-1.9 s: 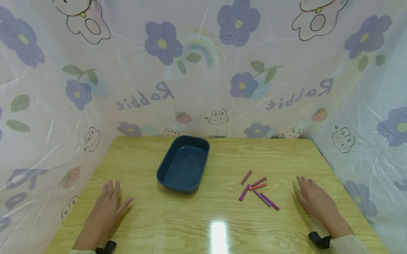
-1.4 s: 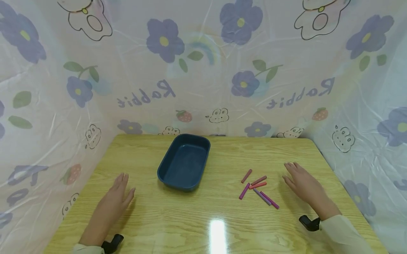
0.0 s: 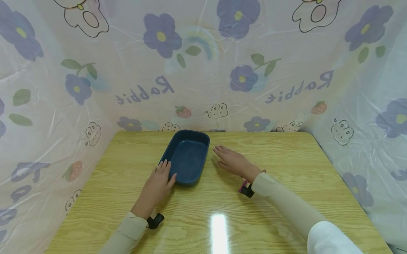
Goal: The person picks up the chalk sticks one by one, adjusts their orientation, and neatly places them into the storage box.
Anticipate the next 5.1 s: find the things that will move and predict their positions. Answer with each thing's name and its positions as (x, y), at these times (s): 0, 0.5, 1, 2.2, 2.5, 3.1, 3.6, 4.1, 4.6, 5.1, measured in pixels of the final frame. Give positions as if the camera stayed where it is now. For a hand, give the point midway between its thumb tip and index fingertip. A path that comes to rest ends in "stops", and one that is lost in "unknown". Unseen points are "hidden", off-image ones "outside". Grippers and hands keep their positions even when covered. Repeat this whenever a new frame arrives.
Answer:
dark blue storage box: (185, 157) (186, 157) (187, 157) (190, 156) (190, 156) (192, 156) (193, 157) (194, 158) stops
left hand: (174, 170) (175, 168) (174, 166) (174, 162) (173, 160) (174, 157) unknown
right hand: (217, 157) (207, 156) (209, 156) (212, 161) (212, 162) (212, 164) (213, 167) (213, 170) (211, 174) (210, 176)

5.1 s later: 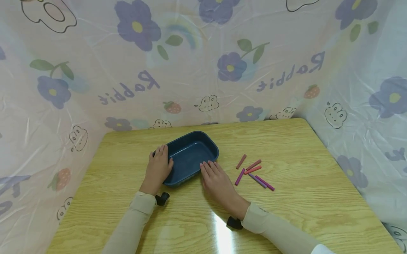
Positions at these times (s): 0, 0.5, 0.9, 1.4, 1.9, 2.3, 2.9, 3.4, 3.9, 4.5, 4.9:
dark blue storage box: (186, 158) (186, 160) (186, 160) (186, 161) (185, 162) (185, 163) (185, 165) (186, 165) (187, 168) (189, 170) (190, 171)
right hand: (203, 173) (202, 177) (201, 181) (199, 184) (197, 186) (196, 189) (196, 192) (197, 195) (198, 197) (200, 200) (201, 199)

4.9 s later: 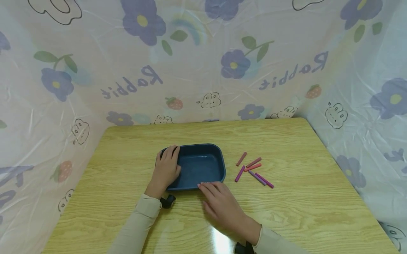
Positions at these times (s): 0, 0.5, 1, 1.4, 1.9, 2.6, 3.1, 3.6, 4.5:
left hand: (179, 155) (180, 156) (182, 156) (175, 157) (168, 168) (168, 172) unknown
right hand: (202, 195) (203, 195) (204, 195) (231, 181) (245, 180) (242, 182) (240, 182) (239, 180) (237, 180)

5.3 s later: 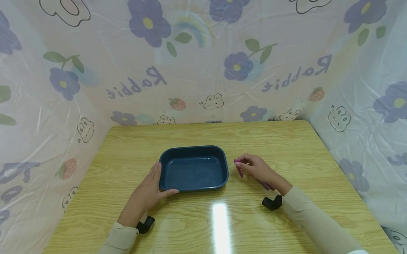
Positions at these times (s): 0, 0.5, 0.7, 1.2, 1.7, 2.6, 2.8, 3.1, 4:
magenta chalk stick: (238, 168) (239, 162) (239, 160) (233, 161) (222, 162) (199, 157) (192, 157) (184, 160) (180, 168)
right hand: (239, 164) (241, 156) (241, 154) (235, 154) (224, 156) (199, 152) (193, 152) (185, 155) (180, 163)

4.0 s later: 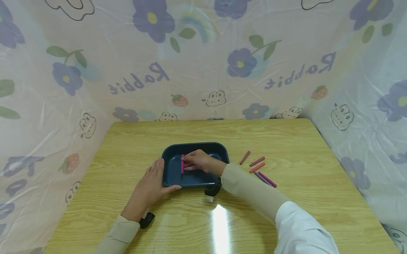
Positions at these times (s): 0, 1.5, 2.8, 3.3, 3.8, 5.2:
right hand: (183, 160) (186, 165) (187, 165) (187, 165) (188, 162) (230, 141)

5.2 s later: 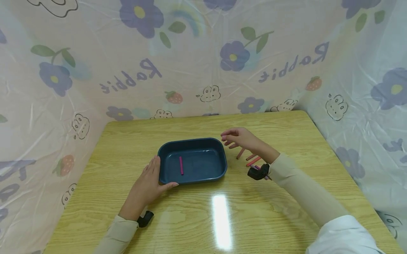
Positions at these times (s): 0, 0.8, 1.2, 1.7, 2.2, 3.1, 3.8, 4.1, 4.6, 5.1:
coral orange chalk stick: (254, 162) (254, 162) (254, 162) (254, 162) (254, 161) (253, 161) (254, 154) (254, 150) (251, 144) (247, 142)
right hand: (225, 136) (250, 141) (258, 148) (261, 151) (261, 155) (262, 161) (260, 152) (260, 146) (259, 140) (253, 137)

